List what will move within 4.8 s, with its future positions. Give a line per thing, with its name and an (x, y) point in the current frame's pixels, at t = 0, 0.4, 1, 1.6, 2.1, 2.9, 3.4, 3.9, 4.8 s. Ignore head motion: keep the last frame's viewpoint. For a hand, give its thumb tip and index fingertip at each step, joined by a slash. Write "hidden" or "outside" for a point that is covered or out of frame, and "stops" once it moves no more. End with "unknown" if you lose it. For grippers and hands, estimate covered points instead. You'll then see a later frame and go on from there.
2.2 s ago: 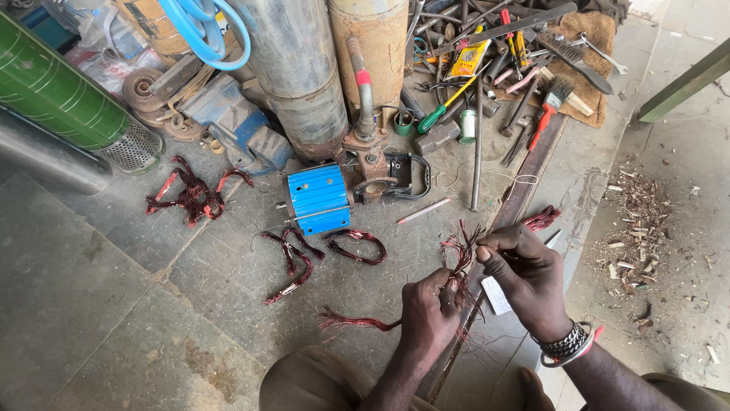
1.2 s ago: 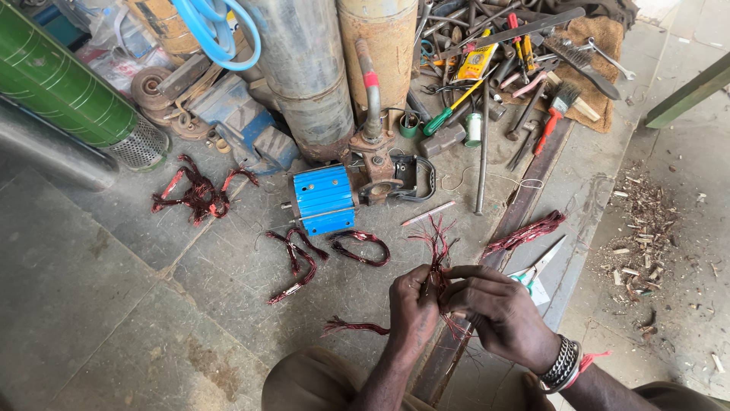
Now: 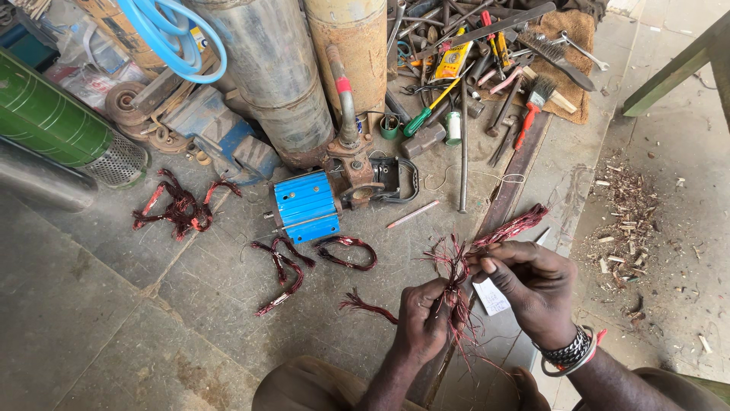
frayed bundle of red copper wire: (454, 292) (455, 293) (458, 295) (440, 289) (454, 290) (433, 287) (446, 285) stops
left hand: (455, 290)/(463, 306) (455, 289)/(462, 306) (455, 292)/(465, 308) (434, 287)/(446, 296) (446, 286)/(456, 299) (432, 277)/(443, 289) (429, 290)/(439, 288) (436, 288)/(442, 287) (433, 296)/(437, 275)
right hand: (490, 266)/(490, 252) (488, 267)/(488, 252) (485, 272)/(508, 251) (468, 312)/(470, 306) (489, 265)/(490, 247) (464, 311)/(468, 311) (513, 254)/(489, 262) (470, 272)/(466, 262) (482, 262)/(475, 255)

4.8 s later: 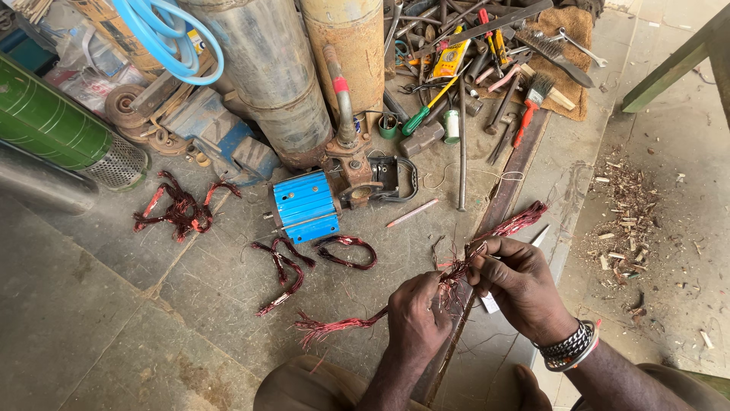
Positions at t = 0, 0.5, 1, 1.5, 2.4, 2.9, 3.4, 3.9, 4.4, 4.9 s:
frayed bundle of red copper wire: (447, 283) (446, 283) (442, 283) (442, 282) (440, 283) (437, 281) (431, 279) stops
left hand: (434, 295)/(437, 274) (432, 290)/(435, 292) (432, 281)/(436, 289) (430, 283)/(434, 286) (427, 289)/(432, 272) (423, 290)/(429, 277) (420, 277)/(424, 280) (420, 284)/(426, 279) (419, 277)/(423, 274) (422, 277)/(426, 278)
right hand: (483, 261)/(475, 254) (483, 260)/(473, 254) (485, 266)/(474, 259) (486, 259)/(472, 248) (491, 251)/(480, 252) (488, 261)/(481, 265) (469, 287)/(468, 283) (472, 284)/(470, 286) (487, 278)/(473, 264) (482, 277)/(473, 266)

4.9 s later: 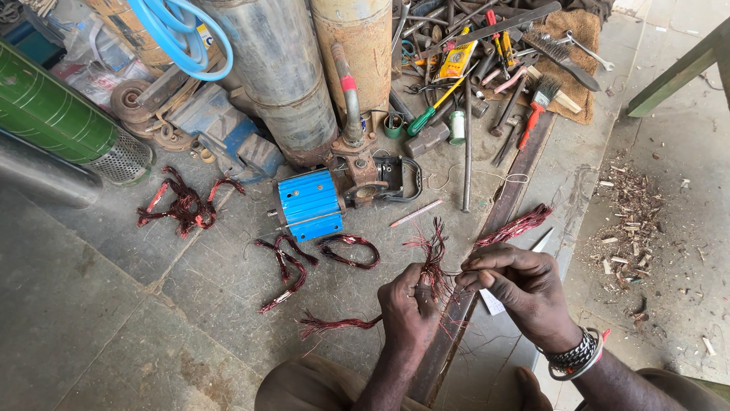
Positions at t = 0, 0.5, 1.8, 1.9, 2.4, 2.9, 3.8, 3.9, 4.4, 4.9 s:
frayed bundle of red copper wire: (432, 276) (432, 276) (430, 277) (430, 276) (432, 277) (426, 280) (438, 298) (438, 298) (450, 307) (445, 308)
left hand: (424, 277)/(428, 278) (425, 276)/(427, 273) (421, 275)/(422, 274) (421, 275)/(422, 276) (424, 280)/(424, 277) (417, 286)/(419, 287) (441, 288)/(445, 305) (441, 287)/(445, 303) (454, 301)/(455, 322) (450, 298)/(452, 320)
right hand: (485, 277)/(476, 266) (487, 276)/(475, 266) (475, 279)/(459, 269) (476, 279)/(460, 267) (468, 281)/(459, 274) (440, 311)/(429, 292) (492, 257)/(484, 258) (476, 301)/(471, 305) (472, 276)/(467, 282) (491, 258)/(480, 259)

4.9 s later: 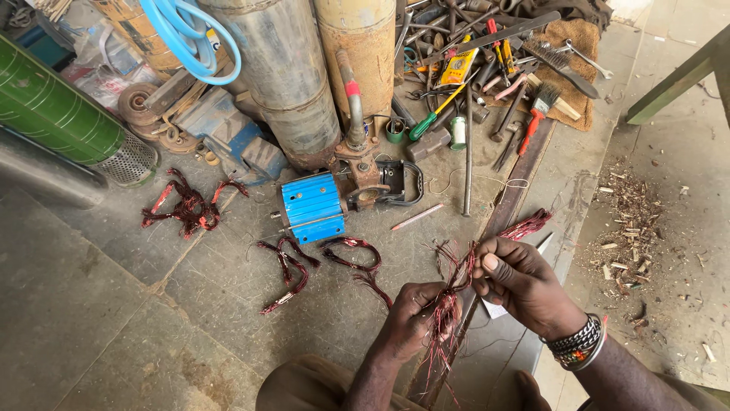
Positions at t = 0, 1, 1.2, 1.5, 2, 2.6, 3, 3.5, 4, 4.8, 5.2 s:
frayed bundle of red copper wire: (446, 308) (459, 312) (459, 312) (459, 311) (456, 313) (464, 319) (465, 322) (460, 321) (467, 327) (477, 337) (478, 336)
left hand: (450, 298)/(453, 320) (438, 321)/(460, 294) (433, 320)/(462, 302) (440, 316)/(463, 293) (436, 320)/(453, 304) (449, 334)/(466, 316) (452, 337)/(463, 323) (449, 338)/(464, 315) (451, 346)/(460, 330) (460, 361)/(461, 345) (456, 357)/(461, 344)
right hand: (491, 259)/(481, 260) (467, 283)/(462, 286) (468, 291)/(458, 288) (478, 301)/(468, 273) (456, 299)/(447, 275) (474, 277)/(472, 286) (488, 290)/(481, 285) (462, 306)/(458, 305) (477, 295)/(453, 298) (494, 289)/(463, 282) (490, 293)/(463, 284)

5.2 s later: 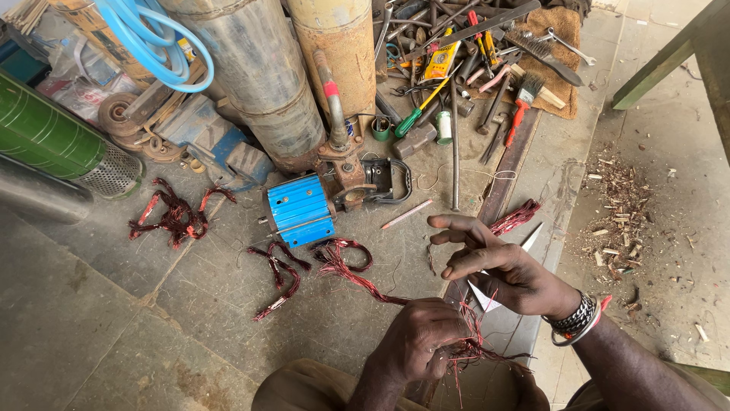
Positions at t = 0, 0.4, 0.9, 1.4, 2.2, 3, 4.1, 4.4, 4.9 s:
frayed bundle of red copper wire: (469, 331) (461, 329) (463, 325) (465, 327) (460, 328) (470, 330) (448, 313) stops
left hand: (448, 353)/(453, 339) (444, 345)/(459, 327) (441, 347)/(466, 325) (444, 344)/(465, 325) (439, 343)/(459, 325) (446, 342)/(464, 332) (430, 314)/(450, 300) (430, 320)/(448, 303) (428, 321)/(448, 302)
right hand: (478, 287)/(450, 279) (472, 313)/(423, 299) (506, 293)/(465, 291) (507, 293)/(460, 293) (506, 283)/(474, 274) (505, 288)/(465, 298) (462, 280)/(452, 271) (468, 274)/(458, 270) (473, 282)/(463, 277)

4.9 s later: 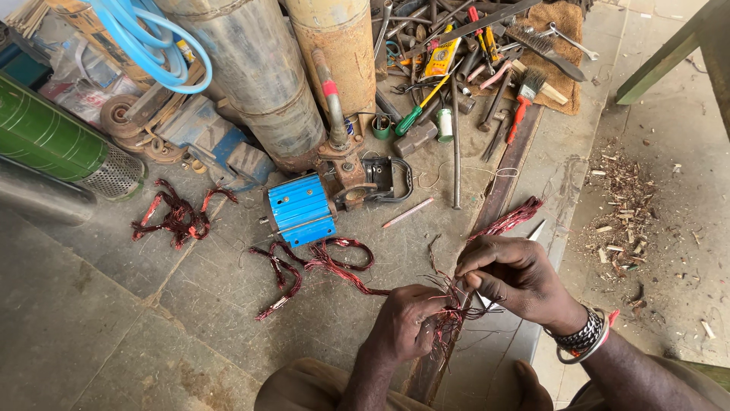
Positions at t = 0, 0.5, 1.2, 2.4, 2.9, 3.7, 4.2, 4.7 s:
frayed bundle of red copper wire: (451, 314) (449, 315) (450, 317) (448, 314) (447, 314) (446, 317) (440, 313) (434, 306)
left hand: (428, 320)/(448, 301) (429, 321)/(448, 303) (437, 323)/(455, 302) (429, 321)/(450, 302) (429, 321)/(450, 303) (434, 321)/(439, 315) (425, 329)/(441, 305) (428, 312)/(439, 306)
right hand: (472, 280)/(462, 276) (476, 283)/(465, 284) (476, 272)/(469, 277) (470, 281)/(470, 268) (468, 283)/(462, 269) (462, 269)/(457, 266) (476, 275)/(472, 279) (476, 280)/(467, 272)

